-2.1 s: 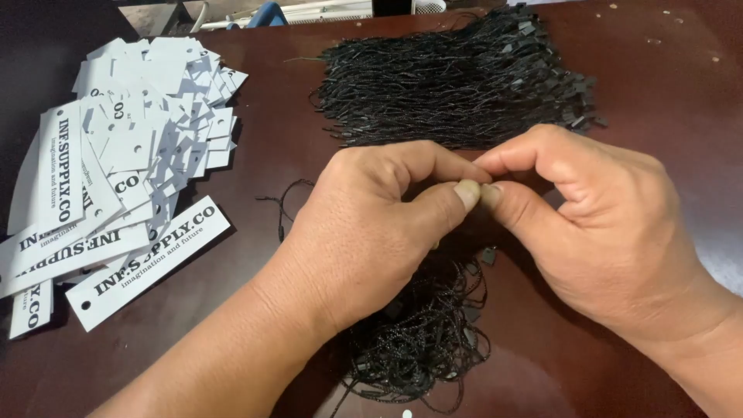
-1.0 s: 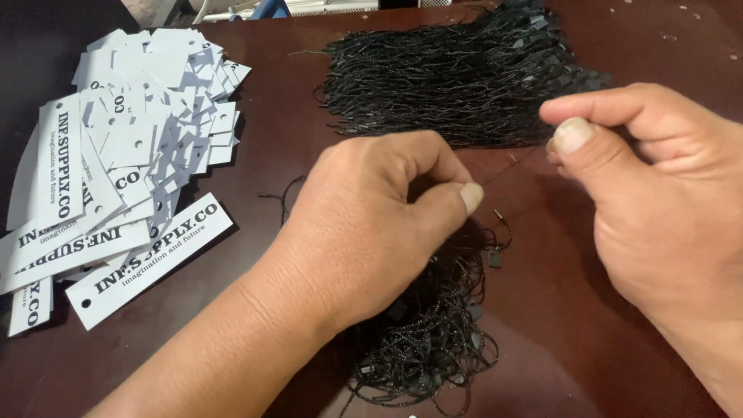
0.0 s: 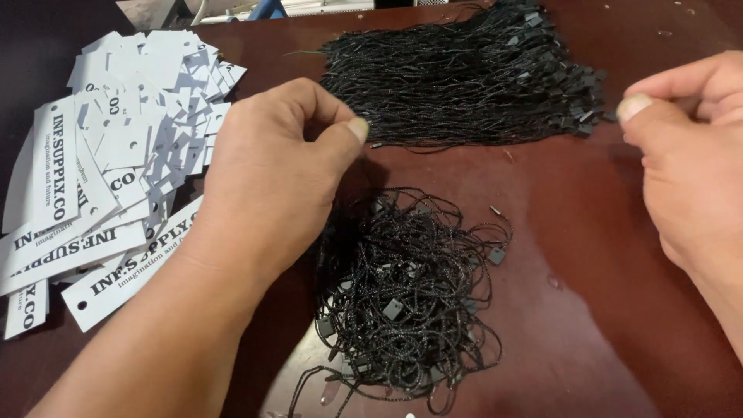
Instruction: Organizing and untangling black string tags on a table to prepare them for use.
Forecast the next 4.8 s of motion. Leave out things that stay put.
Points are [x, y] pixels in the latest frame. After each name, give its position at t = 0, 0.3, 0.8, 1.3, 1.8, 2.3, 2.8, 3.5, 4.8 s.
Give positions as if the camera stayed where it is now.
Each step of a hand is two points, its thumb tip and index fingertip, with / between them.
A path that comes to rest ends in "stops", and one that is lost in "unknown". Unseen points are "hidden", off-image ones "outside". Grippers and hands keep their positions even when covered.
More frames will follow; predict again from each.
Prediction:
tangled clump of black string tags: [404, 293] [404, 293] [404, 293] [404, 293] [404, 293] [409, 309] stops
black string tag: [490, 125] [464, 140] [464, 143] [467, 137] hidden hidden hidden hidden hidden
black string tag: hidden hidden hidden hidden hidden [476, 230] [477, 227] [485, 232] [501, 205]
left hand: [357, 126]/[352, 150] [334, 145]/[334, 157] [343, 146]/[339, 156] [342, 133]/[336, 150] [471, 270]/[417, 239] [421, 223]/[425, 223] [367, 125]/[390, 130] [458, 195]/[456, 199] [522, 230]/[522, 192]
right hand: [630, 101]/[635, 91] [595, 131]/[586, 131] [587, 132]/[582, 138] [602, 111]/[590, 118] [557, 140]/[545, 140] [499, 252]/[507, 242] [507, 218]/[524, 229] [505, 219]/[509, 212] [519, 196]/[534, 182]

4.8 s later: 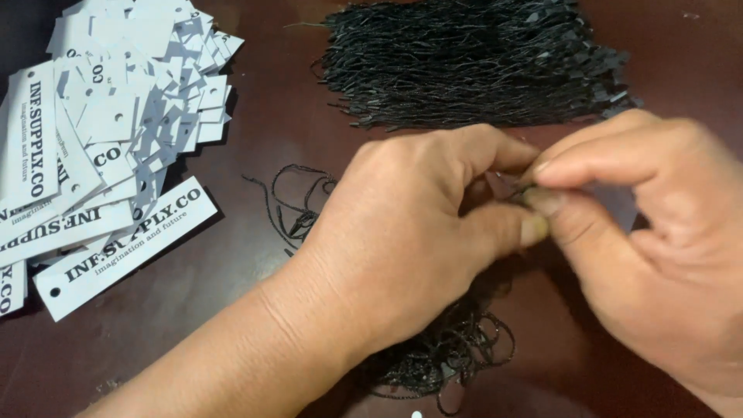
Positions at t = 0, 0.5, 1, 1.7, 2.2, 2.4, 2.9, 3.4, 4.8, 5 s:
black string tag: [520, 192] [501, 182] [504, 188] [515, 173] [483, 152] [491, 152] [504, 162] [511, 153] [494, 115] [487, 116]
left hand: [545, 219]/[545, 177] [489, 168]/[481, 198] [503, 180]/[489, 215] [490, 194]/[495, 201] [485, 176]/[477, 191] [481, 170]/[474, 187] [485, 178]/[468, 197] [481, 191]/[465, 200] [400, 97]/[411, 129] [401, 84]/[382, 140]
right hand: [538, 182]/[557, 167] [535, 176]/[517, 128] [491, 188]/[501, 177] [545, 156]/[541, 152] [527, 158]/[528, 152] [533, 156]/[531, 155] [552, 147]/[545, 144] [579, 125]/[572, 119] [616, 104]/[614, 100] [603, 119]/[592, 121]

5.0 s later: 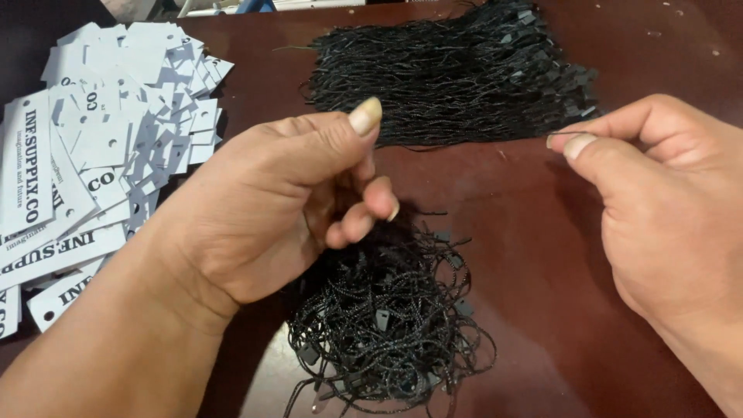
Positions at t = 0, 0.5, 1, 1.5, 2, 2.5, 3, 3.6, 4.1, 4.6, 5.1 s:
black string tag: [464, 137] [480, 134] [476, 151] [463, 138] [480, 176] [444, 145] [452, 138] [459, 139] [457, 136] hidden hidden
left hand: [381, 112]/[365, 164] [396, 126]/[384, 160] [375, 166]/[375, 194] [348, 140]/[363, 152] [413, 173]/[425, 174] [322, 144]/[334, 150] [321, 142]/[327, 153] [335, 143]/[340, 145] [333, 140]/[336, 143] [330, 113]/[345, 115] [418, 225]/[406, 222]
right hand: [573, 137]/[563, 139] [621, 119]/[623, 127] [610, 123]/[604, 130] [592, 119]/[587, 124] [579, 130]/[564, 134] [576, 125]/[571, 126] [581, 115]/[582, 123] [582, 113]/[578, 115] [578, 111]/[577, 111] [518, 155]/[509, 148] [470, 233]/[476, 232]

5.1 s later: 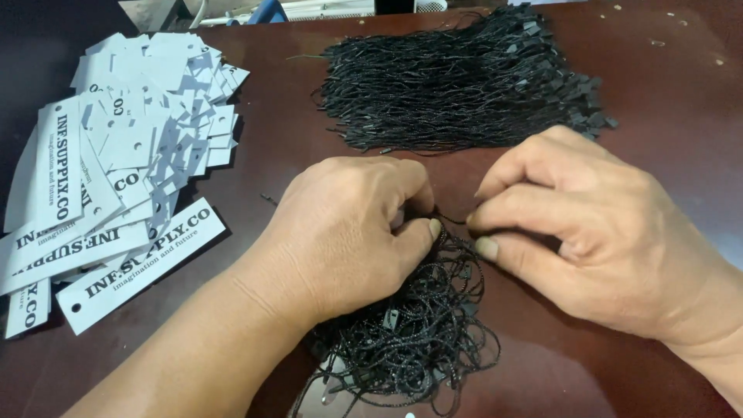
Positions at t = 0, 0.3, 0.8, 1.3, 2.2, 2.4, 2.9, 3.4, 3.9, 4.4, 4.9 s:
tangled clump of black string tags: [401, 311] [402, 311] [413, 320] stops
black string tag: [455, 222] [459, 215] [489, 194] [497, 175] [491, 167] [482, 173] [479, 176] [498, 171] [495, 195] [509, 139] [505, 135]
left hand: [424, 225]/[412, 222] [419, 221]/[416, 219] [505, 236]/[504, 147] [484, 202]/[493, 187] [458, 186]/[446, 214] [439, 160]/[443, 192] [457, 149]/[439, 167] [474, 192]/[462, 225] [505, 236]/[521, 171] [427, 139]/[434, 169] [400, 131]/[380, 174]
right hand: [474, 233]/[480, 231] [478, 228]/[486, 236] [515, 178]/[504, 172] [539, 148]/[539, 156] [529, 171]/[518, 156] [536, 152]/[524, 143] [511, 182]/[484, 170] [536, 156]/[533, 144] [512, 182]/[502, 183] [605, 107]/[614, 96] [628, 105]/[637, 92]

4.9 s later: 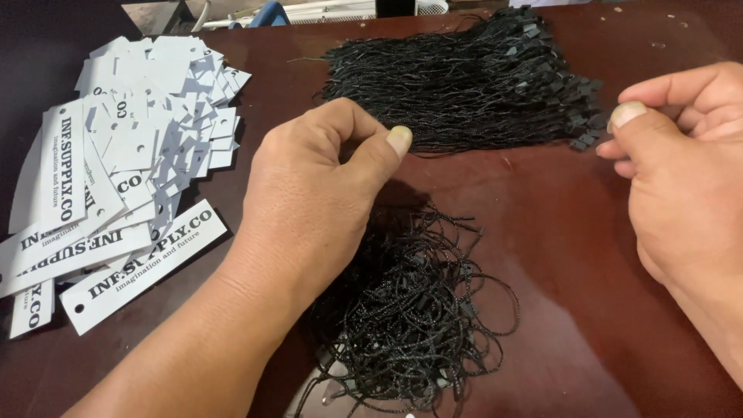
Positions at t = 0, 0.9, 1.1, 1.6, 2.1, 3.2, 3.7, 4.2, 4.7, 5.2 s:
tangled clump of black string tags: [403, 307] [403, 307] [403, 307] [403, 307] [403, 307] [407, 307] [406, 297] [408, 296] [426, 292] [463, 289]
black string tag: [505, 137] [483, 142] [482, 141] [476, 141] [476, 139] hidden hidden hidden hidden hidden
black string tag: hidden hidden hidden hidden hidden [468, 240] [488, 202] [487, 205] [487, 209] [492, 211]
left hand: [401, 133]/[381, 176] [356, 146]/[362, 153] [360, 136]/[357, 152] [354, 146]/[356, 154] [352, 146]/[356, 155] [448, 181]/[434, 205] [423, 177]/[419, 198] [340, 107]/[358, 100] [417, 370]/[393, 233] [434, 317]/[363, 198]
right hand: [628, 106]/[637, 94] [605, 115]/[617, 117] [600, 112]/[604, 115] [594, 122]/[593, 117] [602, 114]/[592, 112] [470, 237]/[476, 241] [512, 195]/[514, 198] [503, 206]/[495, 193] [501, 210]/[495, 201] [508, 213]/[493, 200]

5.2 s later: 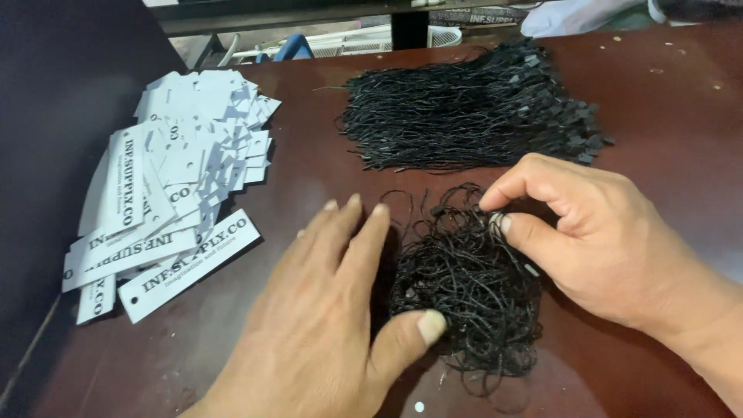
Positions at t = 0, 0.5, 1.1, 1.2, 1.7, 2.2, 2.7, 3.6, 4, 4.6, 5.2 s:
tangled clump of black string tags: [464, 288] [502, 310] [482, 283] [470, 275] [481, 283] [448, 263] [472, 249] [470, 282] [483, 297] [483, 297] [473, 273]
black string tag: [493, 221] [505, 212] [520, 199] [533, 192] [543, 191] [551, 207] [547, 217] [534, 227] [534, 225] [541, 224] [512, 232]
left hand: [438, 309]/[377, 208] [538, 232]/[486, 140] [434, 234]/[484, 198] [367, 233]/[428, 208] [472, 178]/[440, 142] [398, 235]/[429, 212] [466, 261]/[480, 224] [528, 232]/[539, 203] [533, 234]/[529, 230] [539, 231]/[528, 243] [483, 181]/[479, 202]
right hand: [508, 223]/[494, 211] [507, 219]/[510, 229] [517, 192]/[499, 183] [528, 184]/[513, 173] [550, 182]/[530, 166] [590, 198]/[562, 194] [573, 211]/[554, 210] [545, 236]/[552, 223] [536, 231]/[537, 221] [528, 230]/[527, 232] [554, 239]/[522, 248]

